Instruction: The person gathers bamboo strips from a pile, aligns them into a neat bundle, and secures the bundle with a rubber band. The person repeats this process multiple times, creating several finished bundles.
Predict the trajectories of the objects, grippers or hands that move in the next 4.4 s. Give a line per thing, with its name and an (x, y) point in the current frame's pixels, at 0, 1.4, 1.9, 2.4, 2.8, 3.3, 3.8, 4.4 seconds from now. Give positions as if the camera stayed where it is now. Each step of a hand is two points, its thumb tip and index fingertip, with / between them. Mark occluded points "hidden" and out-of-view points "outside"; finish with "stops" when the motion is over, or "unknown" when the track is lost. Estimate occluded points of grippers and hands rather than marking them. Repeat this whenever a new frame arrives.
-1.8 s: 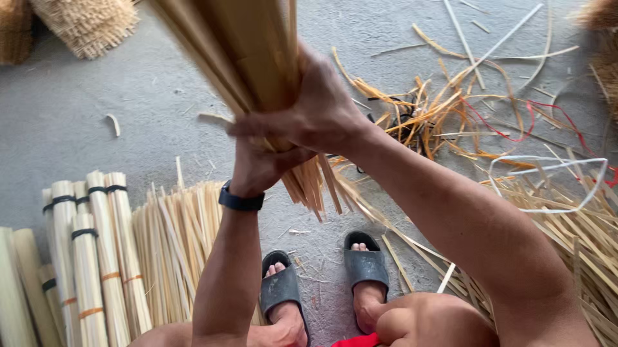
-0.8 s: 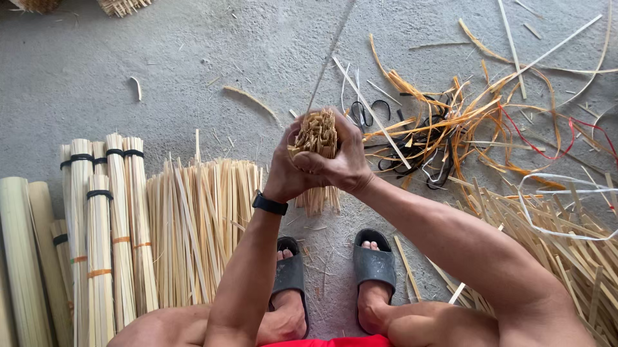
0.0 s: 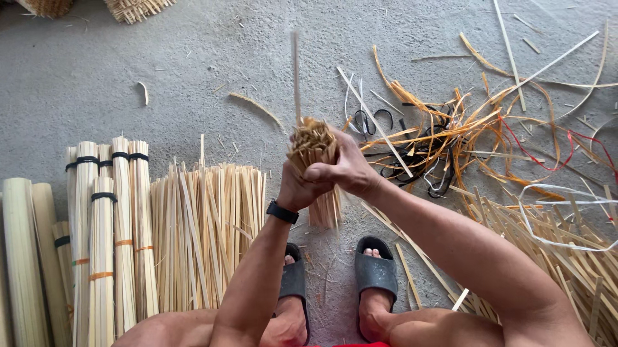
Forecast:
bundle of bamboo strips: (317, 164) (354, 168) (340, 186) (339, 189) (328, 184) (322, 173) (336, 155) (323, 151)
small handful of bamboo strips: hidden hidden hidden (368, 175) (461, 155) (528, 283) hidden hidden
left hand: (338, 177)/(331, 160) (304, 138)/(317, 131) (339, 167)/(342, 162) (343, 177)/(341, 167) (340, 178)/(341, 166) (335, 175)/(333, 161) (366, 165)/(358, 151) (340, 159)/(337, 152)
right hand: (315, 170)/(303, 128) (348, 205)/(343, 193) (342, 196)/(353, 186) (367, 190)/(367, 193) (449, 166)/(435, 162) (532, 314)/(550, 329) (357, 242)/(362, 223) (370, 230)/(354, 241)

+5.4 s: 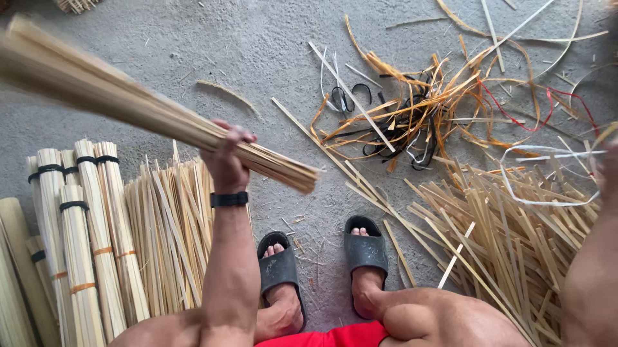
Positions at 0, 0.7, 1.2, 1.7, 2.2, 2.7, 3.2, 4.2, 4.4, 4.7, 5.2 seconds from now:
bundle of bamboo strips: (174, 120) (293, 149) (286, 128) (325, 140) (327, 158) (283, 184) (285, 183) (303, 181) (297, 178) (314, 199) (285, 179)
orange tie band: hidden hidden hidden hidden hidden hidden hidden (280, 191) (281, 196) (298, 202) (278, 193)
left hand: (239, 130)/(227, 125) (313, 167)/(304, 146) (312, 179)/(308, 166) (292, 189)/(283, 171) (305, 206)/(296, 188) (280, 213)/(299, 201) (289, 211)/(286, 212) (298, 218)/(299, 207) (292, 207)/(289, 199) (291, 204)/(289, 200) (286, 206)/(286, 197)
right hand: (557, 142)/(605, 124) (270, 165)/(270, 144) (275, 161)/(277, 149) (320, 126)/(330, 117) (321, 137)/(324, 131) (280, 160)/(282, 159) (314, 162)/(311, 154) (302, 199)/(296, 198) (308, 208)/(306, 207) (286, 178)/(290, 173) (294, 174)/(294, 160)

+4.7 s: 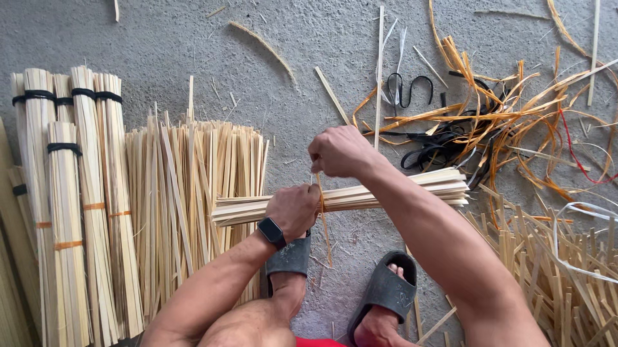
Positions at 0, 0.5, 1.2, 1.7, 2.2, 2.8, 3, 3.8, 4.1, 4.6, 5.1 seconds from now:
bundle of bamboo strips: (338, 200) (311, 169) (323, 183) (320, 186) (306, 196) (303, 192) stops
orange tie band: (322, 200) (300, 182) (292, 198) (296, 194) (296, 208) (288, 191) (290, 193) (298, 200) (299, 201) (291, 199) (292, 203)
left hand: (312, 199)/(309, 193) (306, 200)/(307, 188) (312, 210)/(305, 199) (308, 208)/(299, 206) (302, 212)/(301, 218) (293, 201)/(287, 193) (287, 201)/(285, 193) (291, 207)/(295, 203) (292, 204)/(295, 198) (280, 193)/(281, 191) (277, 180)/(282, 180)
right hand: (316, 173)/(321, 168) (329, 175)/(334, 159) (298, 197)/(294, 190) (298, 203)/(305, 215) (300, 219)/(306, 231) (285, 196)/(288, 202) (292, 194)/(291, 198) (306, 202)/(298, 197) (305, 200)/(304, 204) (305, 205)/(307, 211) (298, 193)/(300, 210)

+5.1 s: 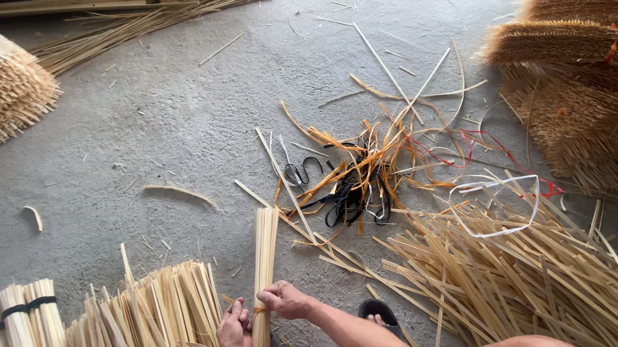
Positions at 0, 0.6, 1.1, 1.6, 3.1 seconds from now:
bundle of bamboo strips: (263, 292) (263, 293) (265, 292) (265, 290) (257, 323)
orange tie band: (259, 309) (261, 309) (263, 309) (264, 304) (253, 334)
left hand: (237, 295)/(242, 292) (256, 309)/(258, 298) (262, 307)/(264, 304) (266, 306)/(259, 308) outside
right hand: (258, 297)/(267, 312) (256, 300)/(259, 310) (261, 302)/(264, 303) (269, 304)/(266, 302) (269, 249)/(277, 246)

